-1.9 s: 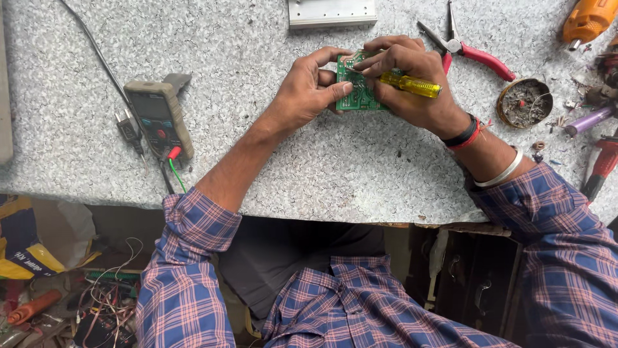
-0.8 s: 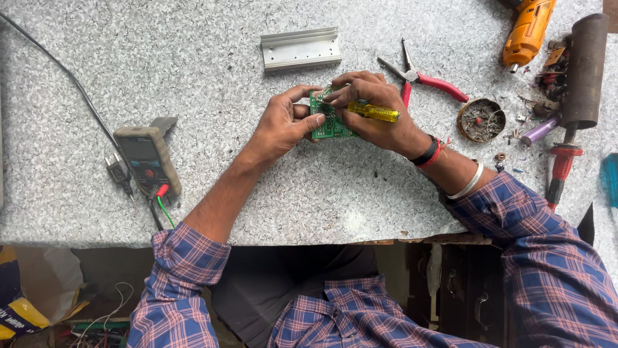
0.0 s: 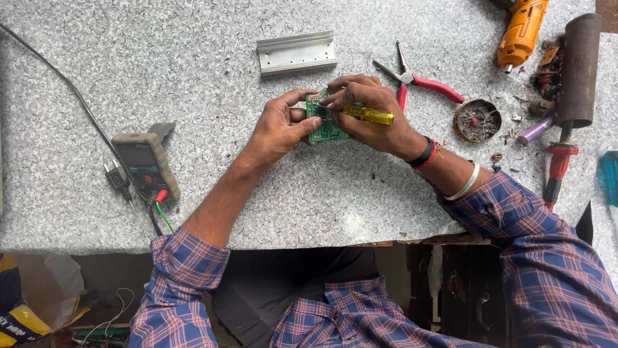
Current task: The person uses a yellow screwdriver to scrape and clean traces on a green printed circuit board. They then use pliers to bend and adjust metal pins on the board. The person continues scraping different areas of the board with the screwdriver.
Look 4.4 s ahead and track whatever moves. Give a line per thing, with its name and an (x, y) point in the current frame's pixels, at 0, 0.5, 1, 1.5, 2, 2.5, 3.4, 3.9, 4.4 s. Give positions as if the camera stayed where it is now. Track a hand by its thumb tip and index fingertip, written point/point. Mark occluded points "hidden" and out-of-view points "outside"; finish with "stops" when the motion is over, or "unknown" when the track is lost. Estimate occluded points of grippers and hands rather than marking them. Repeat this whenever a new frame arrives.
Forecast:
yellow screwdriver: (361, 113) (361, 110) (359, 114) (359, 111) (359, 116) (359, 115) (376, 115) (372, 117) (370, 115)

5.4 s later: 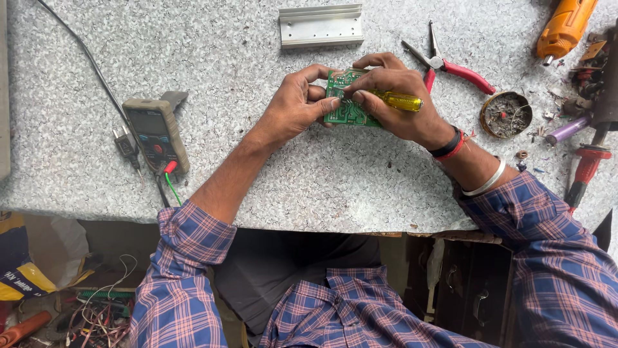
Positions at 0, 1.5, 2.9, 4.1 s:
green printed circuit board: (351, 99) (349, 101) (308, 132) (315, 120)
yellow screwdriver: (390, 99) (381, 99) (369, 108) (372, 70)
left hand: (338, 101)/(341, 78) (333, 102)/(336, 82) (320, 90)/(322, 88) (320, 76)/(317, 74)
right hand: (354, 99)/(350, 91) (349, 101)/(344, 90) (345, 115)/(338, 105) (379, 91)/(363, 51)

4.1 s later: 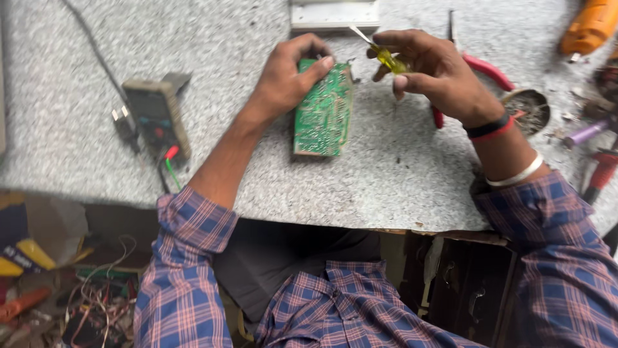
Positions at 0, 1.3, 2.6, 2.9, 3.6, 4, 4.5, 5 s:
green printed circuit board: (323, 108) (323, 124) (331, 121) (332, 121) (332, 119) (334, 124) (335, 130) (331, 131)
left hand: (330, 63)/(328, 60) (337, 76)/(335, 75) (342, 72)/(340, 71) (345, 71)/(343, 72) (346, 72)/(342, 72) (346, 75)/(343, 78) (347, 81)/(343, 84) (342, 80)/(338, 82)
right hand: (393, 81)/(377, 37) (358, 113)/(345, 95) (360, 108)/(350, 95) (362, 100)/(356, 92) (367, 104)/(358, 95) (363, 107)/(357, 93) (366, 113)/(355, 99) (366, 127)/(351, 108)

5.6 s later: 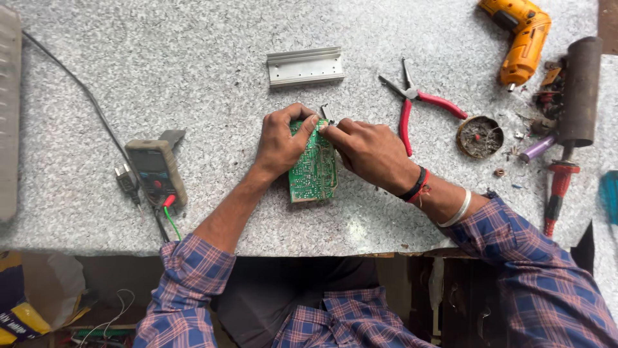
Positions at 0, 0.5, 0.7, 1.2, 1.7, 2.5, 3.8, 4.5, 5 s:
right hand: (339, 152)/(325, 133) (336, 151)/(325, 138) (339, 146)/(328, 130) (339, 143)/(330, 134) (342, 151)/(332, 140) (343, 148)/(334, 139) (337, 145)/(327, 131) (334, 144)/(325, 128) (327, 141)/(317, 125)

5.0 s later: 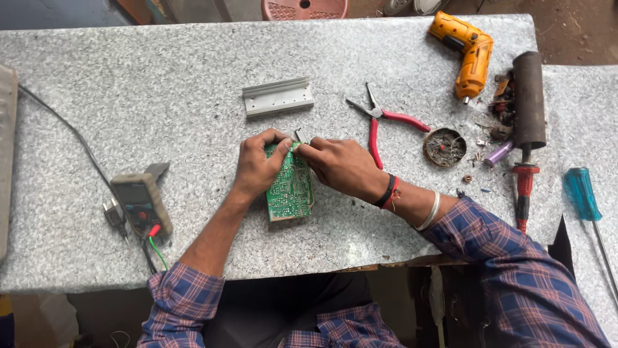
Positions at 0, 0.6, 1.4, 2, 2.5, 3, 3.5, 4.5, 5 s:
right hand: (309, 164)/(298, 150) (306, 171)/(295, 152) (314, 162)/(305, 152) (311, 159)/(301, 154) (313, 156)/(302, 151) (310, 156)/(303, 148) (317, 170)/(307, 160) (314, 172)/(303, 160) (315, 173)/(302, 162)

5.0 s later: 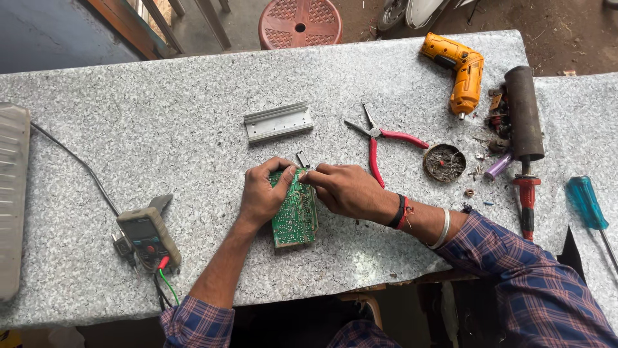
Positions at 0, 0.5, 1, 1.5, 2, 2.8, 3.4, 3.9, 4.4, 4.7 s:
green printed circuit board: (294, 209) (293, 204) (290, 202) (284, 203) (292, 197) (303, 195) (310, 191) (312, 191) stops
yellow screwdriver: hidden hidden hidden hidden hidden hidden (346, 165) (372, 135) (371, 154) (367, 167)
left hand: (294, 169)/(295, 170) (293, 163)/(293, 162) (287, 159)/(288, 157) (282, 163)/(283, 160) (293, 156)/(292, 153) (302, 154)/(302, 151) (310, 152)/(311, 153) stops
right hand: (317, 191)/(303, 180) (315, 188)/(302, 174) (308, 186)/(297, 172) (305, 186)/(297, 173) (308, 179)/(300, 166) (323, 177)/(311, 168) (331, 166)/(324, 161) (362, 139)/(340, 122) (337, 155)/(330, 153) (333, 171)/(331, 166)

